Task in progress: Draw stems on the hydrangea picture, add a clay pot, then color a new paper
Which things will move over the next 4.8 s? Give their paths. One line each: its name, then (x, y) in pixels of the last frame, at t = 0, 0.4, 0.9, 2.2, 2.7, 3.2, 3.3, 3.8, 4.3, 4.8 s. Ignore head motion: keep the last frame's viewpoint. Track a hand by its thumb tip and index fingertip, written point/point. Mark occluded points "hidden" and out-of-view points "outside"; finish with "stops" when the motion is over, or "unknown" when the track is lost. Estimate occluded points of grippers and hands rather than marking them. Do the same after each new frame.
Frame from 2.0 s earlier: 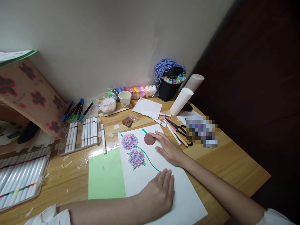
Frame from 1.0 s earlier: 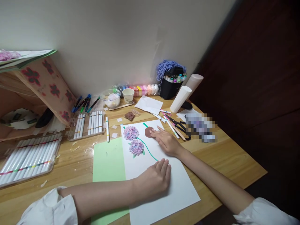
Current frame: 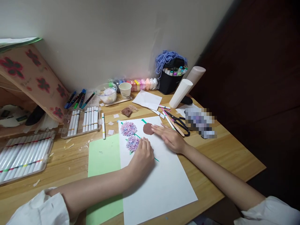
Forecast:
left hand: (148, 151)/(148, 143) (149, 152)/(148, 144) (150, 153)/(150, 143) (150, 154)/(149, 144) (151, 153)/(149, 143) (150, 153)/(149, 142) (150, 153)/(149, 142) (153, 144)/(150, 131) stops
right hand: (162, 136)/(151, 129) (156, 141)/(143, 133) (151, 139)/(141, 131) (150, 141)/(142, 135) (157, 139)/(148, 130) (159, 137)/(151, 128) (160, 136)/(151, 131) (159, 136)/(151, 129) (154, 139)/(147, 126) (154, 141)/(148, 125)

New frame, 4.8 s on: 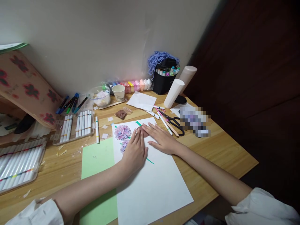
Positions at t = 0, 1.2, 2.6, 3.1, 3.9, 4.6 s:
left hand: (147, 146)/(144, 132) (151, 172)/(154, 157) (151, 171)/(154, 155) (148, 161)/(149, 157) (151, 152)/(151, 138) (125, 114)/(122, 114)
right hand: (148, 143)/(141, 127) (143, 138)/(135, 132) (151, 147)/(141, 137) (156, 140)/(148, 131) (157, 140)/(148, 130) (137, 115)/(135, 110)

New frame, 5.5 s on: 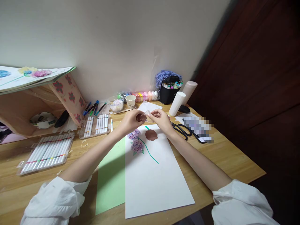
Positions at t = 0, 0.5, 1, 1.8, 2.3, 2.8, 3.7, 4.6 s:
brown clay in clear plastic wrapper: (142, 117) (143, 123) (142, 126) (142, 125) (143, 125) (142, 126) (145, 131) (129, 120)
small pinch of brown clay: hidden hidden hidden hidden hidden hidden (150, 128) (156, 118)
left hand: (142, 121)/(145, 119) (144, 126)/(145, 126) (144, 129)/(141, 128) (143, 128)/(138, 130) (144, 128)/(138, 130) (146, 131)/(140, 132) (151, 128)/(150, 135) (133, 120)/(131, 116)
right hand: (147, 115)/(151, 114) (149, 118)/(153, 119) (150, 120)/(152, 116) (150, 122)/(152, 122) (150, 123)/(156, 121) (152, 122)/(157, 120) (149, 131)/(151, 125) (159, 121)/(159, 116)

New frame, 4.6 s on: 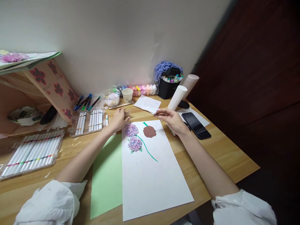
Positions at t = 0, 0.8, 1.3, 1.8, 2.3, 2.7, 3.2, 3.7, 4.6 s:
white paper with hydrangea picture: (152, 163) (152, 163) (152, 163) (152, 163) (152, 163) (152, 163) (152, 163) (152, 163) (159, 167)
small pinch of brown clay: (156, 114) (142, 131) (149, 130) (152, 135) (146, 138) (146, 138) (140, 129) (144, 128) hidden
left hand: (130, 116)/(128, 112) (144, 128)/(151, 135) (154, 130)/(153, 127) (155, 137)/(156, 135) (151, 136)/(153, 140) (150, 140)/(148, 143) (141, 129)/(142, 129) (142, 127)/(143, 129) (144, 139)/(145, 138)
right hand: (159, 117)/(158, 112) (145, 133)/(145, 131) (185, 123)/(189, 120) (181, 126)/(180, 122) (146, 139)/(144, 137) (148, 141)/(144, 138) (152, 134)/(152, 129) (151, 134)/(150, 132) (150, 137)/(146, 135)

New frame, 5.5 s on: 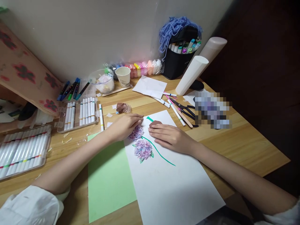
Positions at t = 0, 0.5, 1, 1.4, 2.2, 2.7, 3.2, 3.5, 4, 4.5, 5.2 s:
right hand: (157, 141)/(148, 135) (162, 135)/(152, 132) (156, 141)/(146, 132) (158, 142)/(147, 137) (166, 140)/(152, 136) (169, 143)/(154, 139) (159, 143)/(148, 129) (158, 138)/(149, 127) (157, 140)/(149, 126) (162, 142)/(148, 136) (167, 144)/(155, 142)

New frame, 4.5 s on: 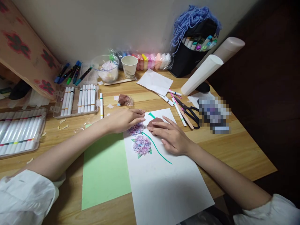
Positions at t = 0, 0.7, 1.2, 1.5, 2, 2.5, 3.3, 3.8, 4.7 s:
white paper with hydrangea picture: (162, 163) (162, 163) (162, 163) (162, 163) (162, 163) (162, 163) (162, 163) (162, 163) (154, 161)
left hand: (145, 119)/(146, 120) (146, 120)/(146, 120) (146, 121)/(147, 120) (146, 121)/(147, 119) (146, 122)/(147, 120) (146, 122)/(147, 119) (147, 122)/(147, 119) (147, 122)/(147, 120) (160, 151)/(159, 130)
right hand: (162, 140)/(149, 132) (167, 142)/(156, 138) (172, 142)/(162, 139) (170, 143)/(160, 140) (173, 140)/(162, 137) (169, 141)/(157, 132) (166, 138)/(157, 132) (168, 135)/(159, 132) (161, 129)/(158, 116)

